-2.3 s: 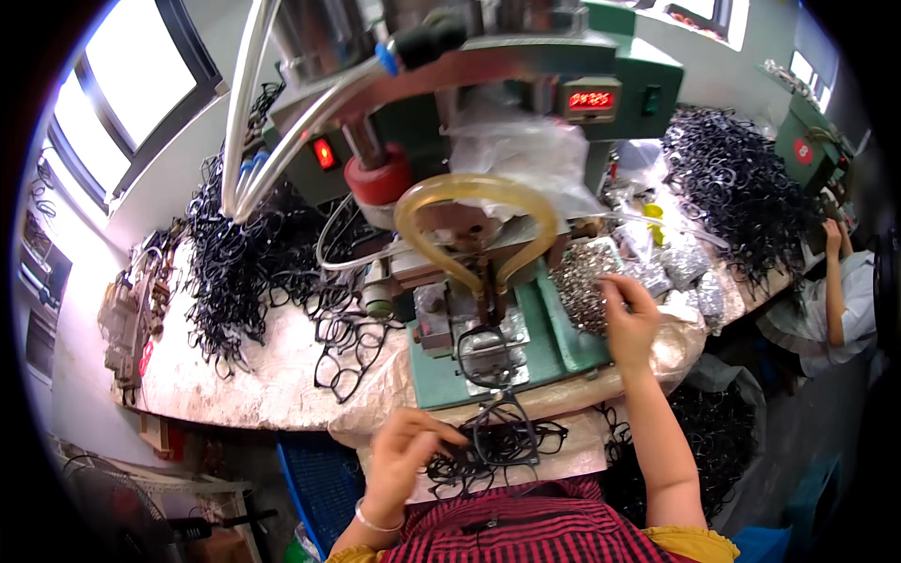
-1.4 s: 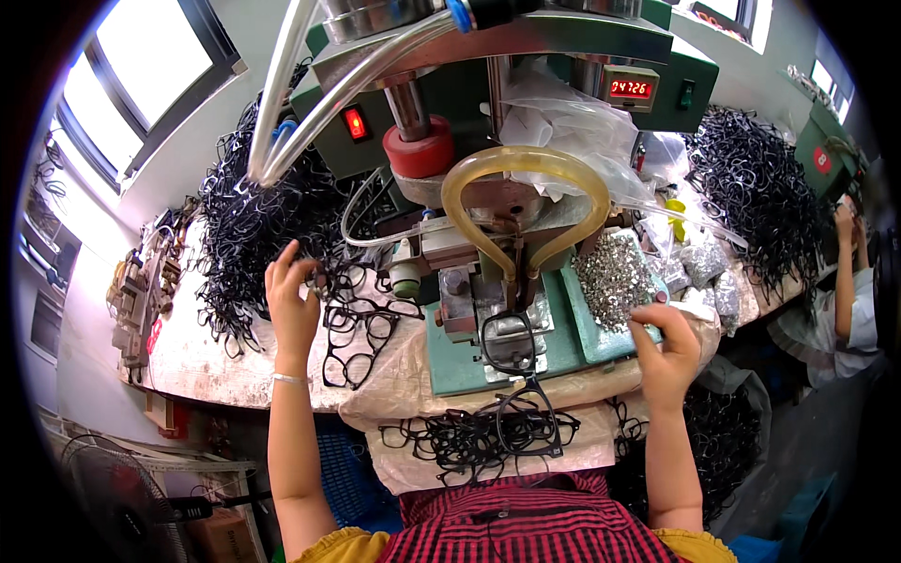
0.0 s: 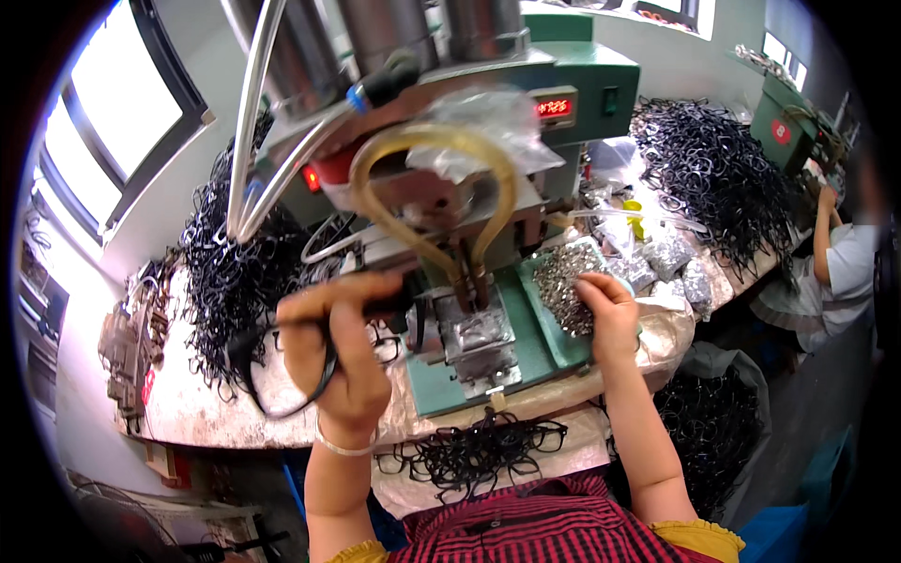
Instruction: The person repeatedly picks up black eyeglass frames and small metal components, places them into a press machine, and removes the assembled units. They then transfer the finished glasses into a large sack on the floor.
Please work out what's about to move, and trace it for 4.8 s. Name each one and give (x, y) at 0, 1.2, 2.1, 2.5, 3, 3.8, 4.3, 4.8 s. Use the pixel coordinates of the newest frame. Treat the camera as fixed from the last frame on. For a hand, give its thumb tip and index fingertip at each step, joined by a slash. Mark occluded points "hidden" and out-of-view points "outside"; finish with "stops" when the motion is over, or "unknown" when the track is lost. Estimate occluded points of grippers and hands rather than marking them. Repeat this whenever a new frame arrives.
black eyeglass frame: (331, 345) (319, 401) (473, 391) (496, 393) (496, 393) (496, 393) hidden hidden
black eyeglass frame: (335, 396) (335, 396) (335, 396) (335, 396) (325, 408) (357, 369) (387, 372) (483, 385)
left hand: (335, 313)/(346, 303) (315, 364)/(336, 362) (480, 372)/(501, 395) (321, 419)/(320, 407) (308, 387)/(314, 398) (317, 345)/(327, 369) (427, 373)/(402, 395) (526, 426)/(498, 433)
right hand: (580, 286)/(577, 278) (482, 333)/(492, 294) (537, 281)/(537, 279) (595, 285)/(591, 279) (600, 310)/(601, 303) (487, 319)/(504, 260) (491, 338)/(496, 274) (541, 301)/(538, 290)

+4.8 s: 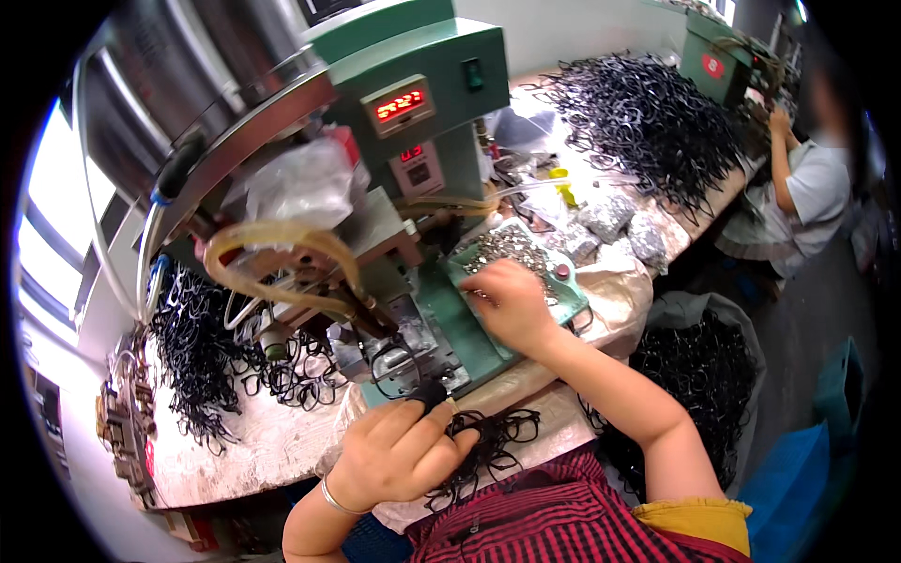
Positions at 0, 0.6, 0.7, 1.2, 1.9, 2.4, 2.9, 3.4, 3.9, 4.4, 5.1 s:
black eyeglass frame: hidden hidden hidden (303, 414) (222, 401) (421, 403) (427, 403) (427, 403) (427, 403) hidden hidden
black eyeglass frame: hidden hidden hidden hidden hidden (295, 420) (295, 420) (295, 420) (305, 399) (211, 402) (425, 403)
left hand: (471, 430)/(438, 443) (265, 449)/(251, 439) (281, 413)/(275, 400) (289, 406)/(288, 399) (200, 383)/(222, 364) (428, 381)/(446, 394) (320, 459)/(312, 459) (297, 404)/(290, 396) (281, 372)/(285, 372) (206, 390)/(231, 369) (433, 380)/(457, 391)
right hand: (478, 294)/(472, 284) (454, 293)/(451, 286) (465, 278)/(462, 271) (533, 320)/(528, 310) (399, 336)/(405, 298) (514, 290)/(517, 278) (536, 282)/(538, 277) (533, 288)/(529, 281) (446, 314)/(438, 303) (406, 331)/(408, 288) (524, 281)/(524, 274)

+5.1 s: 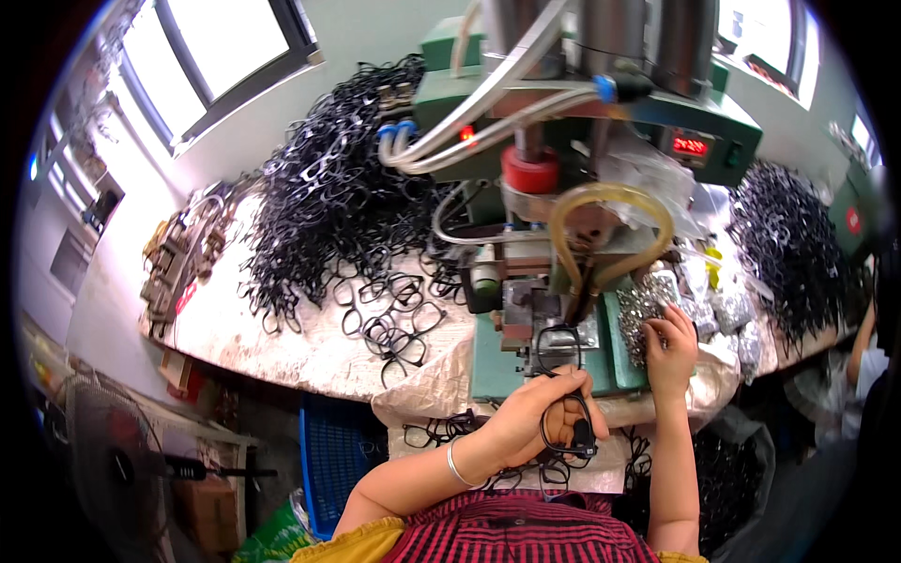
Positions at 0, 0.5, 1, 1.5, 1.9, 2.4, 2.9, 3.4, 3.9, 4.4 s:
black eyeglass frame: hidden hidden (373, 329) (440, 351) (450, 279) (561, 386) (563, 392) (563, 392) (563, 392) hidden
black eyeglass frame: hidden hidden hidden hidden hidden (350, 306) (350, 306) (344, 308) (395, 334) (425, 303)
left hand: (572, 375)/(587, 394) (386, 330)/(381, 322) (359, 318)/(358, 324) (414, 339)/(420, 337) (459, 296)/(466, 285) (555, 411)/(573, 391) (347, 350)/(340, 338) (348, 317)/(341, 319) (391, 309)/(392, 323) (490, 294)/(469, 323)
right hand: (653, 329)/(656, 323) (639, 297)/(640, 285) (671, 365)/(672, 357) (581, 321)/(602, 290) (573, 330)/(592, 285) (627, 331)/(632, 322) (691, 305)/(692, 302) (678, 333)/(677, 325) (587, 319)/(596, 307) (568, 332)/(588, 292)

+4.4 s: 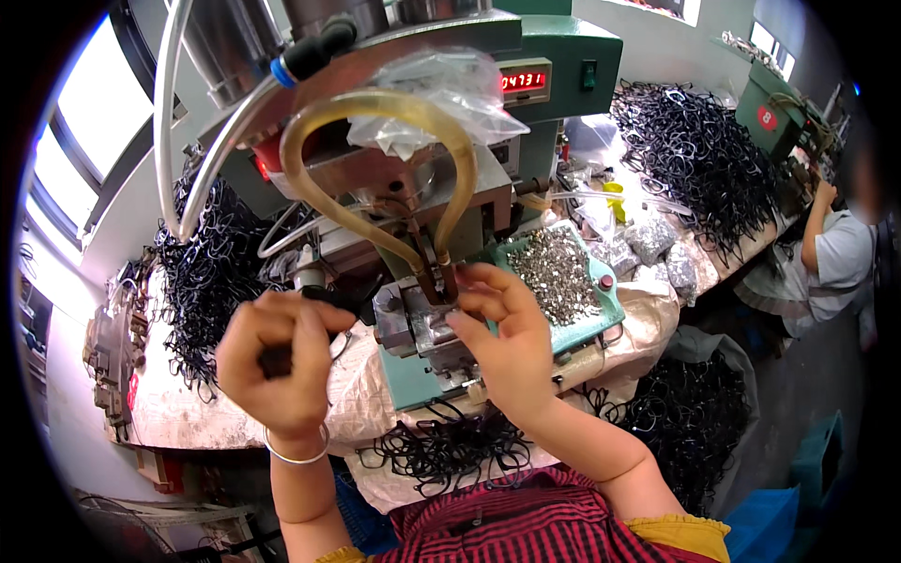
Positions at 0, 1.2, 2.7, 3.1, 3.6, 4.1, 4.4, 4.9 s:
black eyeglass frame: (296, 338) (494, 380) hidden hidden hidden hidden hidden hidden
black eyeglass frame: hidden hidden (371, 361) (310, 326) (464, 375) (452, 366) (455, 379) (456, 377)
left hand: (327, 320)/(313, 357) (226, 392)/(221, 379) (381, 352)/(356, 389) (328, 314)/(309, 350) (500, 414)/(487, 431) (491, 391)/(480, 399) (502, 401)/(482, 424) (508, 414)/(493, 420)
right hand: (453, 323)/(464, 273) (587, 263)/(582, 253) (440, 317)/(459, 257) (446, 315)/(472, 258) (542, 297)/(544, 277) (549, 299)/(551, 291) (568, 300)/(574, 297) (562, 272)/(564, 267)

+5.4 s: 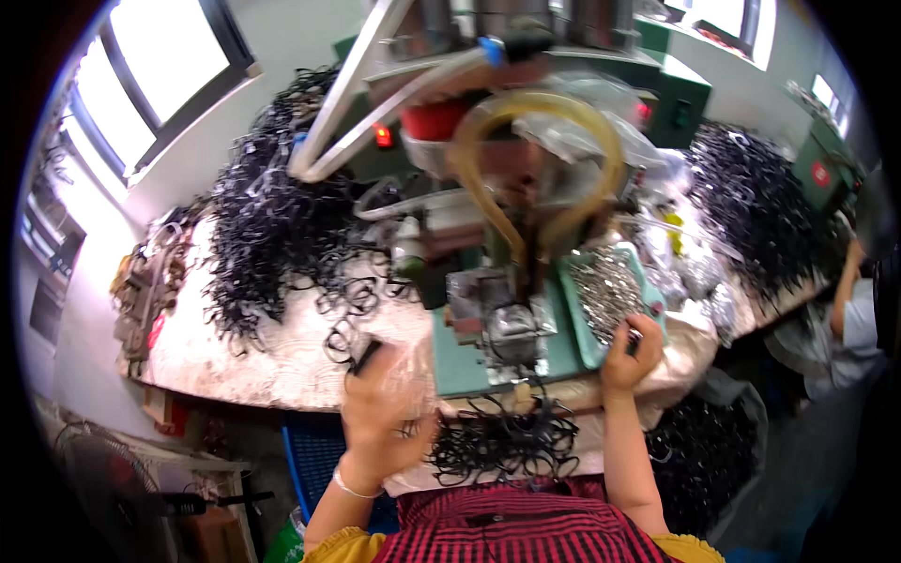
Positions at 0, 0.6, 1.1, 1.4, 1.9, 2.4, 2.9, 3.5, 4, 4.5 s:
black eyeglass frame: hidden hidden (447, 465) (417, 472) (641, 368) (669, 295) (555, 399) (645, 389) (577, 359) (560, 370)
black eyeglass frame: (352, 352) (352, 352) (375, 371) (390, 382) (522, 378) (515, 383) (514, 378) (518, 385) (518, 385) hidden
black eyeglass frame: hidden hidden hidden hidden (346, 320) (346, 320) (346, 320) (346, 320) (350, 330) (404, 329)
left hand: (415, 402)/(412, 386) (340, 356)/(318, 355) (324, 321)/(327, 324) (373, 349)/(404, 372) (533, 361)/(545, 379) (514, 365)/(524, 381) (511, 354)/(503, 352) (350, 306)/(338, 286) (332, 320)/(340, 312) (351, 281)/(394, 282)
right hand: (624, 324)/(629, 318) (557, 397)/(567, 394) (498, 468)/(494, 461) (429, 479)/(436, 477) (654, 351)/(641, 345) (681, 301)/(670, 291) (617, 406)/(553, 373) (646, 375)/(613, 379) (570, 354)/(537, 357) (548, 369)/(516, 368)

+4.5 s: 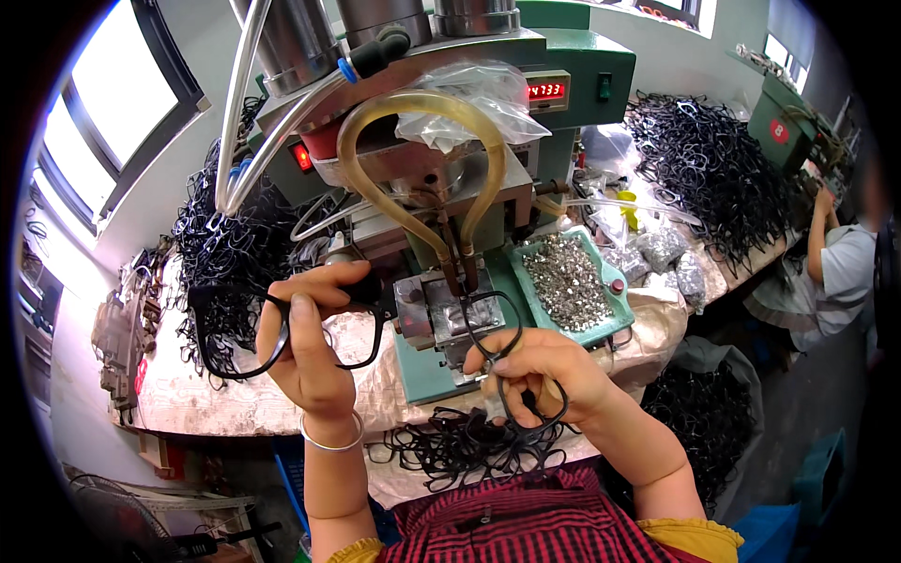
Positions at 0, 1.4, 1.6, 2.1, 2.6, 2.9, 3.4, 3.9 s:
black eyeglass frame: (289, 327) (498, 436) (500, 434) (506, 441) (463, 443) (476, 375) (489, 378) (399, 397)
left hand: (291, 298)/(333, 294) (501, 386)/(510, 359) (505, 385)/(507, 354) (503, 380)/(512, 352) (497, 453)/(516, 424) (502, 356)/(524, 370) (510, 352)/(544, 370) (259, 372)/(251, 356)
right hand: (502, 360)/(472, 364) (637, 1)/(558, 12) outside/(558, 13) outside/(555, 13) (650, 166)/(638, 146) (580, 304)/(591, 296) (560, 277)/(558, 272) (499, 288)/(497, 280)

